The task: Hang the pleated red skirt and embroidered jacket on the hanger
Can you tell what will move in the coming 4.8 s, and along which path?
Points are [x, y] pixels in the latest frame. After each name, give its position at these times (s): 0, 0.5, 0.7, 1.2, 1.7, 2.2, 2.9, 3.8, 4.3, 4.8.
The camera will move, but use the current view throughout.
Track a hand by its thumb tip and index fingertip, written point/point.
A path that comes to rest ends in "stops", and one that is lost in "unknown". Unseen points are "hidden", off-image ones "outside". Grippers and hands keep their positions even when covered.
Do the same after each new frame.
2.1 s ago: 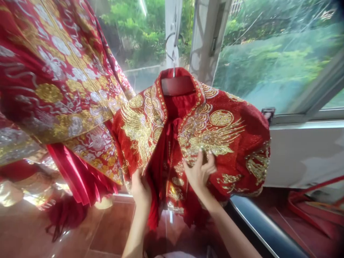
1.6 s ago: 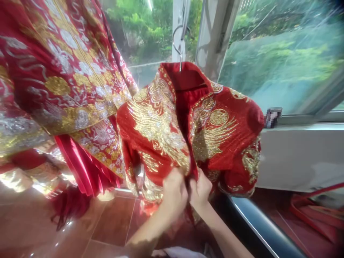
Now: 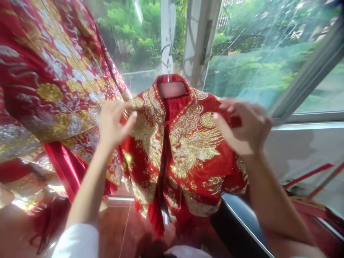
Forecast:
red jacket with gold embroidery: [180, 150] [181, 144] [182, 144] [184, 142] [175, 142] [172, 140] [173, 134] [171, 130] [171, 133] [171, 133]
left hand: [135, 114]/[132, 112] [137, 98]/[130, 111] [137, 102]/[131, 115] [131, 101]/[125, 115] [147, 110]/[146, 101] [163, 172]/[151, 162] [171, 176]/[173, 171] unknown
right hand: [215, 115]/[217, 107] [227, 95]/[215, 109] [213, 92]/[215, 103] unknown

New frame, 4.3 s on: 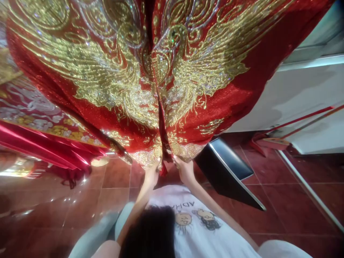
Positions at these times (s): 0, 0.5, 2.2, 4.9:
right hand: [173, 156]/[177, 154] [169, 160]/[172, 160] [166, 167]/[168, 170] [164, 163]/[166, 161]

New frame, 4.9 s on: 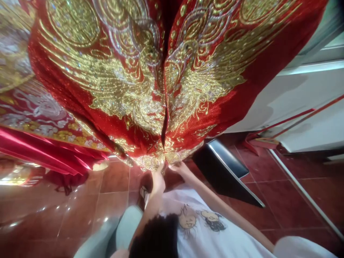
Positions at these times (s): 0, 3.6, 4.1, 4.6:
red jacket with gold embroidery: [164, 82] [161, 102] [167, 97] [176, 96]
right hand: [168, 165]/[169, 164] outside outside outside

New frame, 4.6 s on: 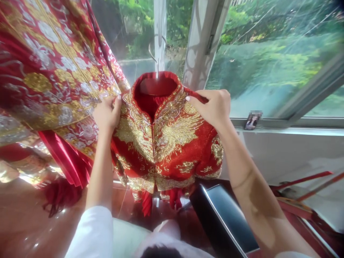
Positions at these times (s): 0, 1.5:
right hand: [187, 96]/[191, 102] [157, 126]/[164, 122]

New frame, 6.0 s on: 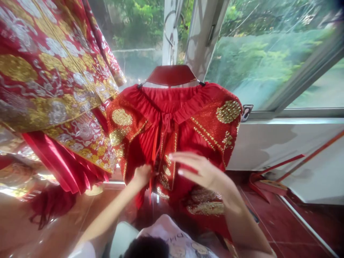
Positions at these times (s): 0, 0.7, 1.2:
left hand: [157, 169]/[155, 173] [159, 153]/[164, 149] [160, 178]/[150, 168]
right hand: [177, 169]/[167, 159] [168, 150]/[159, 138] [173, 152]/[168, 150]

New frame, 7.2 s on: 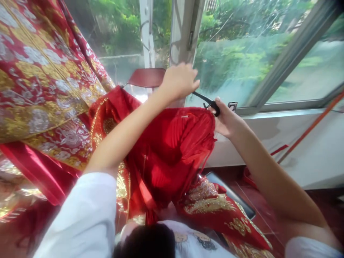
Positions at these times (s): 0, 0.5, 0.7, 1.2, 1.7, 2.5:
pleated red skirt: [153, 154] [158, 144] [162, 146] [167, 132] [155, 138] [152, 140]
right hand: [212, 98]/[213, 112] [203, 112]/[199, 104] [201, 111]/[200, 103] [205, 86]/[201, 86] [199, 94]/[199, 79] [192, 88]/[186, 85]

